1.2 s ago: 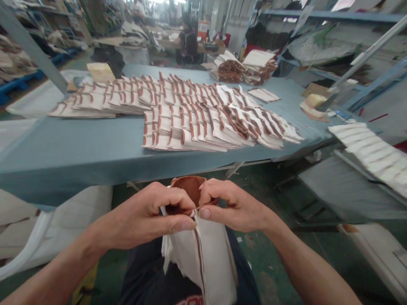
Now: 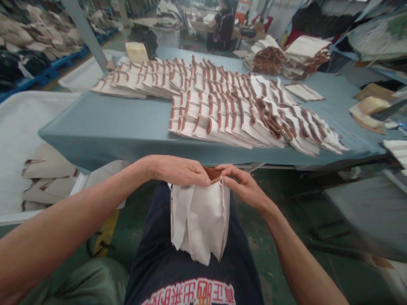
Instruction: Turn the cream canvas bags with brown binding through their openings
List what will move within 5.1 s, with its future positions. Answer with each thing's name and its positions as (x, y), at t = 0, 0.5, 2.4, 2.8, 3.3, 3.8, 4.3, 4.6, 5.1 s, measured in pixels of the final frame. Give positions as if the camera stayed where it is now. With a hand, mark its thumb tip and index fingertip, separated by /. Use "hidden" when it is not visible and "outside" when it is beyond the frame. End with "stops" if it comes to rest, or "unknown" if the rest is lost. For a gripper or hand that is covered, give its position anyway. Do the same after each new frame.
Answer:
cream canvas bag with brown binding: (200, 213) (185, 204) (192, 209) (183, 207) (194, 199) (219, 211) (221, 209) (244, 215) (261, 228)
white label strip: hidden (200, 186) hidden (226, 194) (238, 186) (253, 180) (254, 175) (281, 170) (274, 168)
left hand: (211, 189)/(193, 187) (212, 177)/(194, 175) (197, 197)/(190, 204) (195, 198)/(188, 213) (224, 225)/(214, 232) (226, 236)/(218, 252) (182, 194)/(179, 204) (192, 192)/(200, 199) (238, 206)/(234, 214)
right hand: (223, 176)/(224, 178) (190, 196)/(198, 202) unknown

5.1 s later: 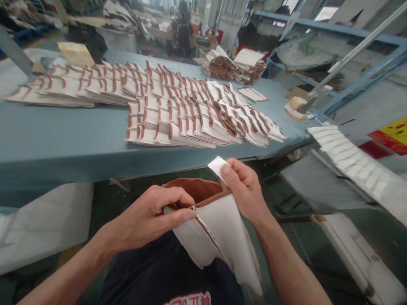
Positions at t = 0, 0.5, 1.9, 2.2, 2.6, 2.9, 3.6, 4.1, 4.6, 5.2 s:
cream canvas bag with brown binding: (213, 227) (201, 223) (178, 242) (178, 245) (177, 241) (187, 237) (183, 224) (177, 234) (168, 246) (188, 251)
white label strip: (218, 168) (207, 168) (171, 190) (165, 196) (166, 200) (184, 189) (188, 192) (176, 195) (198, 177) (198, 171)
left hand: (193, 210)/(193, 219) (183, 212)/(183, 222) (164, 221)/(162, 234) (157, 224)/(167, 226) (159, 226)/(175, 223) (178, 224)/(177, 235) (175, 222)/(171, 240) (169, 243)/(156, 263) (116, 215)/(130, 222) (181, 218)/(167, 221)
right hand: (222, 164)/(228, 183) (206, 167)/(214, 180) (167, 186)/(175, 203) (160, 196)/(170, 208) (167, 191)/(171, 211) (184, 184)/(186, 205) (180, 196)/(182, 208) (172, 201)/(182, 208) (201, 178)/(198, 193) (202, 171)/(207, 191)

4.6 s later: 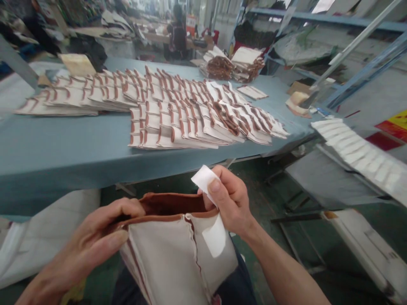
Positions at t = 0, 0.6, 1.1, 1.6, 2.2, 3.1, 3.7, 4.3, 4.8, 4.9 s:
cream canvas bag with brown binding: (178, 250) (199, 254) (197, 250) (194, 243) (174, 240) (181, 238) (172, 232) (174, 233) stops
white label strip: (204, 180) (205, 174) (205, 173) (196, 170) (191, 157) (180, 194) (180, 211) (180, 212) (183, 216) (182, 216)
left hand: (126, 220)/(139, 226) (189, 221)/(176, 225) (193, 211)/(186, 223) (185, 201)/(176, 217) (167, 190)/(162, 208) (172, 198)/(165, 216) (169, 208)/(171, 223) (166, 209)/(168, 223) (174, 207)/(170, 230) (175, 206)/(166, 231)
right hand: (208, 180)/(205, 195) (209, 174)/(214, 193) (207, 172)/(209, 187) (198, 169)/(204, 183) (191, 156)/(190, 169) (179, 192)/(180, 209) (169, 212)/(182, 222) (181, 208)/(186, 225) (181, 211)/(185, 219) (179, 211)/(186, 219)

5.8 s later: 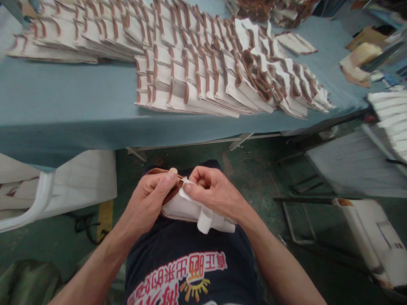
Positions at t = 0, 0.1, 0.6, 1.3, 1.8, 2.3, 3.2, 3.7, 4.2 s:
cream canvas bag with brown binding: (188, 208) (187, 208) (190, 211) (186, 212) (180, 205) (190, 216) (187, 208) (186, 210) (187, 213)
white label strip: (187, 189) (187, 190) (188, 192) (185, 201) (190, 204) (193, 212) (192, 220) (192, 225) (191, 254)
left hand: (178, 173)/(176, 201) (174, 174)/(181, 201) (181, 195)/(185, 202) (183, 199)/(183, 206) (182, 194)/(185, 204) (180, 194)/(182, 205) (175, 196)/(185, 198) (171, 198)/(183, 195) (184, 213)/(157, 238)
right hand: (182, 188)/(193, 191) (182, 189)/(193, 192) (181, 192)/(191, 195) (173, 196)/(191, 200) (185, 183)/(193, 197) (196, 181)/(190, 170) (190, 201)/(205, 201) (197, 201)/(200, 206) (188, 225)/(205, 230)

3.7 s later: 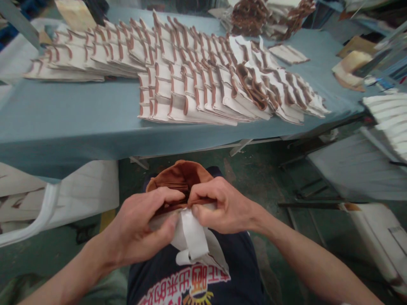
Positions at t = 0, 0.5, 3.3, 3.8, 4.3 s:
white label strip: (194, 235) (193, 264) hidden hidden hidden
cream canvas bag with brown binding: (153, 111) (153, 111) (148, 96) (85, 92) (140, 155)
left hand: (173, 208)/(185, 205) (186, 223)/(160, 248) (137, 87)/(138, 86) (57, 87)/(51, 99) unknown
right hand: (198, 210)/(202, 216) (189, 236)/(206, 239) (185, 118)/(185, 120) (184, 133)/(184, 126) (159, 155)/(148, 142)

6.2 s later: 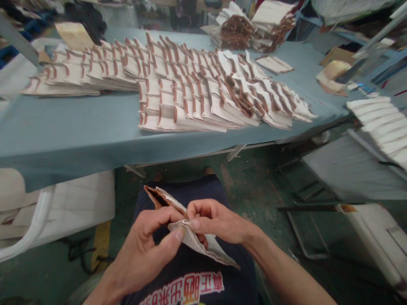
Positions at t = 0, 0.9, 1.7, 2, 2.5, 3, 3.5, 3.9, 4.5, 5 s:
cream canvas bag with brown binding: (188, 227) (186, 247) (195, 245) (200, 243) (194, 242) (187, 247) (177, 243) (174, 233) stops
left hand: (181, 226)/(184, 242) (174, 243)/(180, 254) (194, 238)/(198, 252) (196, 240)/(200, 255) (195, 229)/(196, 242) (189, 237)/(186, 250) (175, 237)/(180, 246) (175, 235)/(176, 245) (172, 233)/(176, 240) (170, 232)/(176, 241)
right hand: (188, 226)/(192, 227) (182, 239)/(188, 244) (202, 231)/(203, 237) (211, 230)/(211, 242) (205, 226)/(206, 237) (194, 231)/(195, 237) (192, 248)/(193, 256) (189, 241)/(189, 247) (184, 234)/(187, 242) (186, 228)/(185, 234)

